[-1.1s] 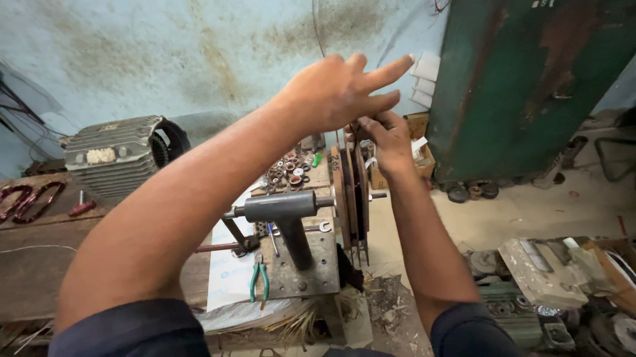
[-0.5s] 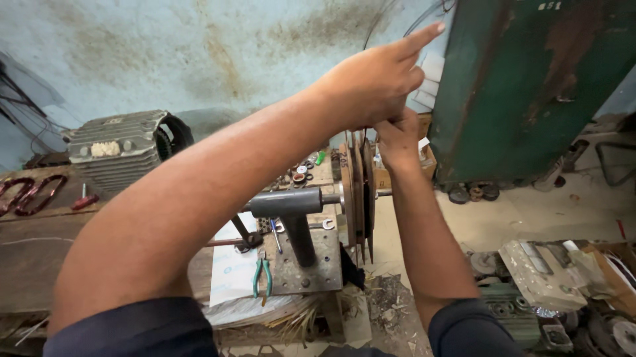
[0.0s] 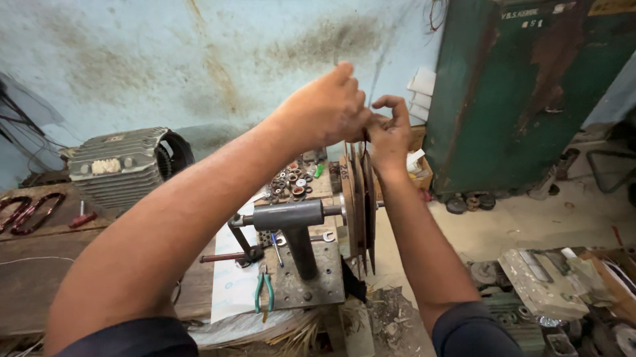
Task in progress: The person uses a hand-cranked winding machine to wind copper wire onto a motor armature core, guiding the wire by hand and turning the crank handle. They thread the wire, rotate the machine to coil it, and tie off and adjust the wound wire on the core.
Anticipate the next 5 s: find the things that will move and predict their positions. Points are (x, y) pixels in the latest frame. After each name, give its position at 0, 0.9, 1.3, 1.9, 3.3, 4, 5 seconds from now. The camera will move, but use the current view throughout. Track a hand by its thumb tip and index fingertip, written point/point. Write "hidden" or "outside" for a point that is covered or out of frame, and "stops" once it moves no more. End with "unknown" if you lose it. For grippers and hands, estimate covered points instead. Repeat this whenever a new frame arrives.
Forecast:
copper wire strands: (376, 84) (377, 105) hidden hidden (371, 139) stops
steel open-end wrench: (322, 237) (322, 237) (322, 237) hidden (469, 252) (381, 182) hidden
left hand: (354, 117)/(344, 113) (337, 102)/(324, 87) (181, 154)/(117, 137) (240, 236)/(244, 227) (215, 224)/(233, 217) (221, 218)/(238, 219) (222, 216)/(239, 214)
right hand: (368, 115)/(374, 106) (378, 110)/(376, 107) (431, 161)/(439, 148) (316, 243)/(322, 232) (483, 277)/(486, 255) (383, 142)/(389, 129) (370, 134)/(373, 131)

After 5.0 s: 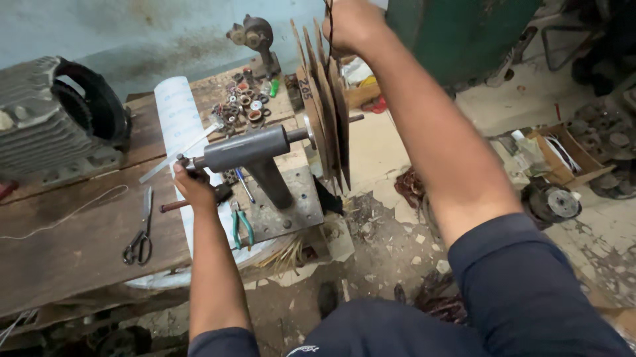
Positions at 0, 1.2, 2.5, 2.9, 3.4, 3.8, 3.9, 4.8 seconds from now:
steel open-end wrench: hidden (358, 176) (335, 47) (358, 136) hidden hidden hidden (302, 163)
left hand: (166, 156)/(188, 151) (170, 174)/(186, 173) (168, 179)/(186, 173) (169, 180)/(184, 176) (170, 178)/(185, 172) (174, 177)/(188, 171) (178, 176)/(191, 173) (170, 173)/(169, 169)
right hand: (325, 24)/(329, 20) (375, 183)/(360, 177) (344, 46)/(334, 25) (373, 189)/(382, 179) (331, 104)/(331, 91) (370, 101)/(372, 94) (368, 149)/(369, 141) (329, 190)/(329, 180)

